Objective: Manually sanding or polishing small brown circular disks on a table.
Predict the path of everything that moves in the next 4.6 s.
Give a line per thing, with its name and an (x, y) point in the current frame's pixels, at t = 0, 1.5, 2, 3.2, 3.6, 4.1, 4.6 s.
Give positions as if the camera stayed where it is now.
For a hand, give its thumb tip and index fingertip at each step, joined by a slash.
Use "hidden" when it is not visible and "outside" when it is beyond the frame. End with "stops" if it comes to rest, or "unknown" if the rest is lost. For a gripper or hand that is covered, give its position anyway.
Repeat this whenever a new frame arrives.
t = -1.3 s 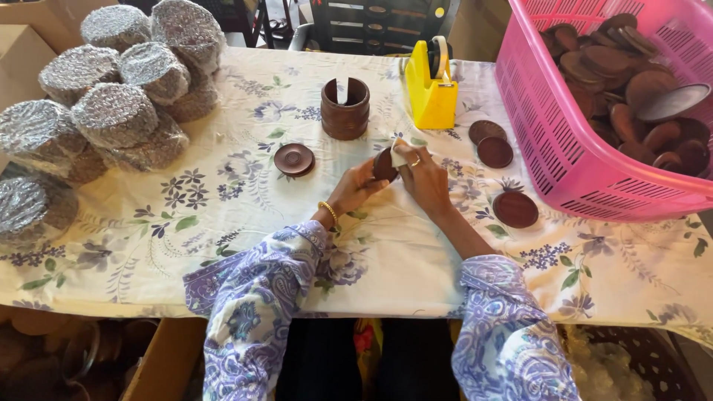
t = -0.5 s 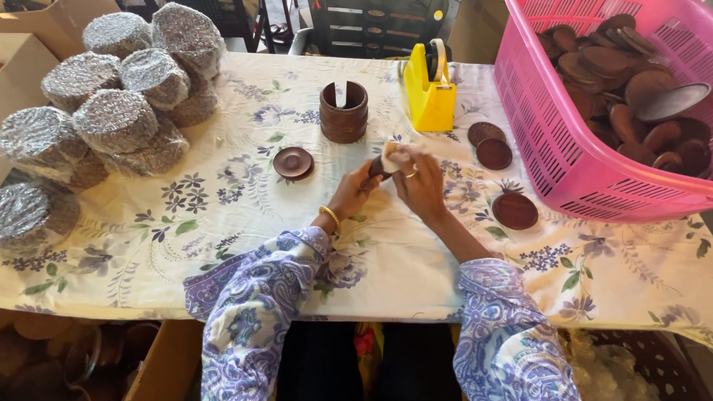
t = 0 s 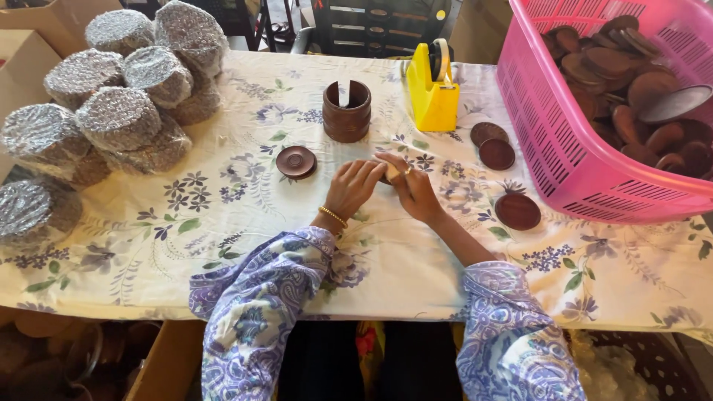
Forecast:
small brown wooden disk: (384, 176) (379, 172) (368, 165) (375, 175) (343, 162) (302, 146) (297, 156)
small brown wooden disk: (496, 154) (496, 154) (496, 154) (496, 154) (496, 154) (474, 149) (457, 145)
folded beige sandpaper: (391, 170) (385, 154) hidden (380, 154) (442, 132) (490, 125) (468, 137)
left hand: (375, 174)/(382, 162) (345, 156)/(385, 159) (337, 152)/(379, 149) (354, 156)/(380, 178) (343, 140)/(344, 121) (325, 148)/(301, 157) (381, 169)/(377, 161)
right hand: (396, 173)/(382, 152) (371, 193)/(386, 143) (363, 202)/(374, 152) (382, 172)/(370, 148) (436, 146)/(436, 127) (476, 138)/(488, 120) (443, 153)/(473, 128)

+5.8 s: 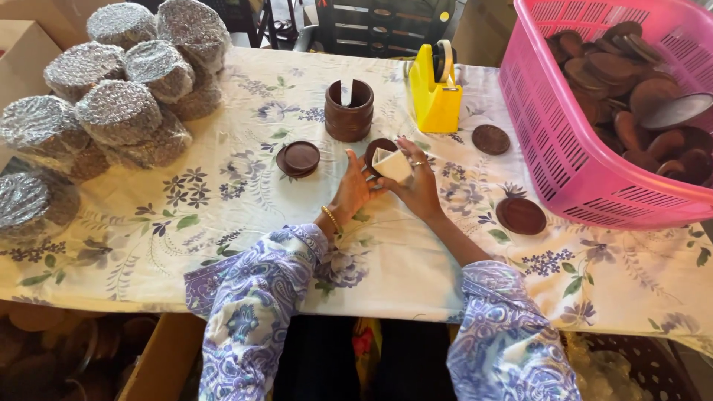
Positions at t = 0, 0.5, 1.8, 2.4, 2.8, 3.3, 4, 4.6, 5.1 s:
small brown wooden disk: (380, 154) (364, 150) (366, 153) (371, 159) (367, 158) (362, 151) (384, 166) (379, 166) (374, 165)
folded beige sandpaper: (393, 166) (382, 171) (389, 175) (385, 174) (383, 181) (376, 169) (408, 163) (369, 175) (382, 159)
left hand: (347, 149)/(380, 151) (370, 167)/(359, 147) (382, 178)/(360, 147) (388, 182)/(366, 151) (383, 181)/(359, 148) (374, 169)/(356, 145) (374, 164)/(376, 151) (358, 160)/(381, 154) (346, 154)/(381, 153)
right hand: (378, 180)/(400, 139) (380, 187)/(389, 156) (379, 180)/(397, 154) (391, 180)/(395, 169) (381, 191)/(381, 171) (401, 188)/(383, 168) (408, 168)/(414, 149) (375, 183)/(371, 151) (386, 170)/(381, 142)

